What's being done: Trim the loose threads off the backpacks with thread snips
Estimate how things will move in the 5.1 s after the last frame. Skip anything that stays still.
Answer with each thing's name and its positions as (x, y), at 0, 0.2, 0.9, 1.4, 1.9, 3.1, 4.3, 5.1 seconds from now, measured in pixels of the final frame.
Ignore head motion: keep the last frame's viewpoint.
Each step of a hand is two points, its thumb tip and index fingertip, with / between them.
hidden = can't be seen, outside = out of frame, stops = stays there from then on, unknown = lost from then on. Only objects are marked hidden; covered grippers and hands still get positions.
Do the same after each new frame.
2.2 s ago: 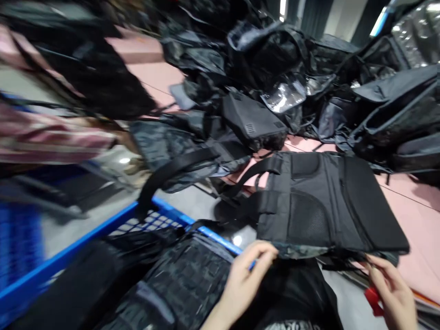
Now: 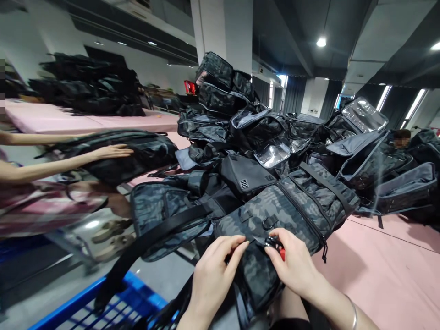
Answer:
camouflage backpack: (285, 220) (285, 220) (286, 222) (285, 221) (286, 224) (287, 227) (288, 230) (290, 231)
red-handled thread snips: (275, 247) (272, 247) (263, 259) (266, 255) (267, 257) (274, 254) (262, 227) (264, 228)
left hand: (245, 247)/(244, 242) (247, 245)/(246, 249) (237, 247)/(239, 255) (229, 250)/(233, 257) (240, 247)/(240, 254) (238, 228)/(238, 228) (236, 239)/(239, 236) (245, 234)/(247, 233)
right hand: (271, 248)/(269, 238) (270, 253)/(267, 243) (259, 264)/(258, 259) (263, 259)/(261, 255) (264, 263)/(263, 255) (270, 258)/(269, 250) (260, 231)/(259, 227) (262, 230)/(261, 226)

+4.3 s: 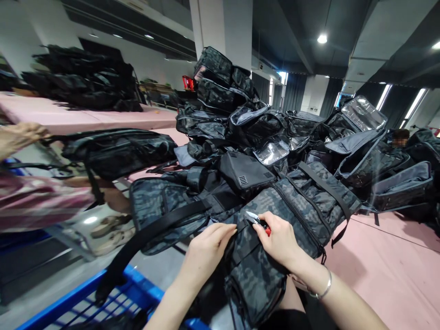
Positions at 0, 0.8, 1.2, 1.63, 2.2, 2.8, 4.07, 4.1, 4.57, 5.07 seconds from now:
red-handled thread snips: (260, 222) (262, 222) (290, 216) (294, 215) (295, 215) (288, 229) (313, 233) (313, 233) (299, 249) (301, 248)
left hand: (233, 233)/(237, 231) (243, 228)/(245, 228) (240, 224)/(240, 227) (263, 233)/(260, 233) (272, 225)/(271, 232) (262, 225)/(261, 226) (279, 243)/(280, 245) (278, 243)/(279, 244) (274, 245)/(275, 244) (276, 247)/(275, 247)
right hand: (257, 225)/(257, 222) (259, 224)/(258, 221) (282, 214)/(283, 209) (286, 211)/(287, 207) (287, 211)/(288, 206) (284, 232)/(284, 226) (308, 235)/(307, 226) (308, 235)/(307, 226) (296, 255)/(294, 245) (299, 251)/(296, 248)

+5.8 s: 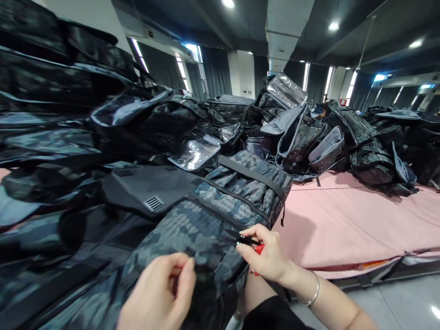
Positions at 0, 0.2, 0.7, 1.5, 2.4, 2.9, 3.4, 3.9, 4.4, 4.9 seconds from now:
camouflage backpack: (210, 234) (204, 234) (201, 259) (247, 259) (246, 268) (253, 291) stops
red-handled thread snips: (252, 244) (263, 237) (297, 204) (283, 210) (279, 222) (228, 240) (206, 287) (207, 290) stops
right hand: (237, 249)/(240, 240) (253, 234)/(253, 228) (296, 185)/(297, 192) (281, 211)/(279, 205) (277, 226)/(268, 222) (221, 248)/(213, 236) (217, 292)/(207, 281) (216, 295)/(209, 285) (220, 290)/(212, 283) (220, 294)/(211, 285)

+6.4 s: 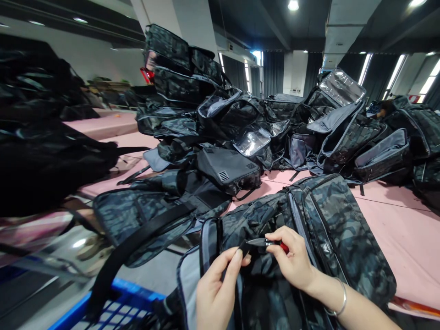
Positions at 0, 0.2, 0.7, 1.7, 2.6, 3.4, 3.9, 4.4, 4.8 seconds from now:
camouflage backpack: (294, 257) (292, 258) (291, 254) (290, 253) (291, 253) (288, 250) (284, 247) (288, 247) (288, 245)
red-handled thread snips: (269, 243) (280, 235) (280, 219) (281, 218) (279, 219) (257, 213) (270, 204) (264, 207) (267, 206)
left hand: (242, 256)/(244, 257) (235, 246)/(238, 245) (247, 216)/(249, 209) (253, 212)/(250, 212) (244, 209)/(246, 212) (244, 211)/(243, 218) (229, 197)/(229, 196) (248, 210)/(251, 200) (245, 201)/(246, 200)
right hand: (271, 246)/(266, 242) (275, 239)/(273, 229) (274, 216)/(274, 210) (276, 213)/(275, 207) (274, 214)/(273, 208) (260, 215)/(258, 213) (268, 205)/(268, 201) (267, 209)/(268, 208) (267, 208)/(269, 205)

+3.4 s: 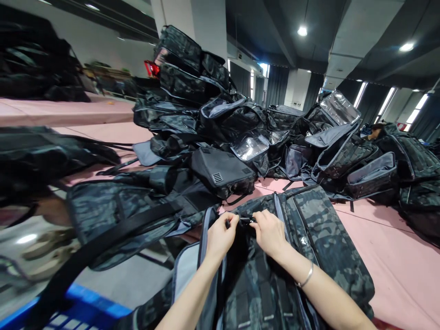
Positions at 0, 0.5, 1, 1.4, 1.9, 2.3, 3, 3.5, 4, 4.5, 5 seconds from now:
camouflage backpack: (278, 261) (274, 259) (277, 259) (277, 257) (277, 257) (276, 255) (275, 250) (275, 250) (270, 246) (265, 244) (266, 247)
red-handled thread snips: (250, 220) (264, 213) (258, 215) (260, 214) (257, 216) (254, 214) (294, 220) (305, 314) (292, 305) (288, 311) (275, 312)
left hand: (237, 217)/(236, 224) (224, 201)/(224, 200) (240, 217)/(244, 207) (238, 207)/(239, 206) (245, 216)/(246, 219) (246, 215)/(246, 218) (234, 270)/(241, 250) (257, 311)/(259, 295) (249, 293)/(249, 305) (256, 309)/(259, 305) (251, 321)/(257, 314)
right hand: (253, 223)/(252, 220) (262, 212)/(262, 209) (260, 218)/(261, 216) (260, 216)/(262, 213) (258, 219)/(260, 218) (256, 218)/(257, 217) (287, 209)/(286, 208) (293, 304)/(291, 291) (284, 300)/(282, 300) (275, 303)/(273, 296) (269, 310)/(261, 313)

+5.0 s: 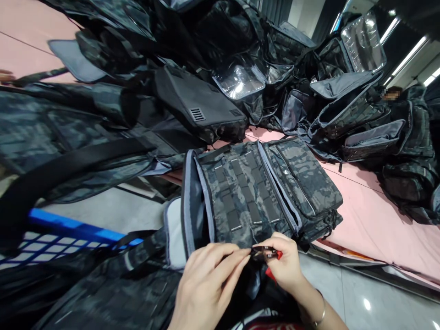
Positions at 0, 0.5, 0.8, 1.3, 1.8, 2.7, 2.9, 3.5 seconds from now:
red-handled thread snips: (267, 252) (263, 273) (261, 278) (268, 279) (271, 249) (264, 254) (263, 253) (288, 245)
left hand: (244, 263)/(250, 256) (240, 264)/(237, 283) (244, 269)/(235, 286) (239, 252)/(252, 244) (235, 244)/(232, 251) (236, 244)/(232, 248) (238, 244)/(235, 248) (231, 243)/(231, 238)
right hand: (261, 250)/(253, 253) (259, 262)/(248, 266) (256, 266)/(246, 272) (259, 265)/(251, 268) (264, 252)/(265, 239) (259, 261)/(262, 246) (258, 261)/(261, 245) (281, 240)/(280, 236)

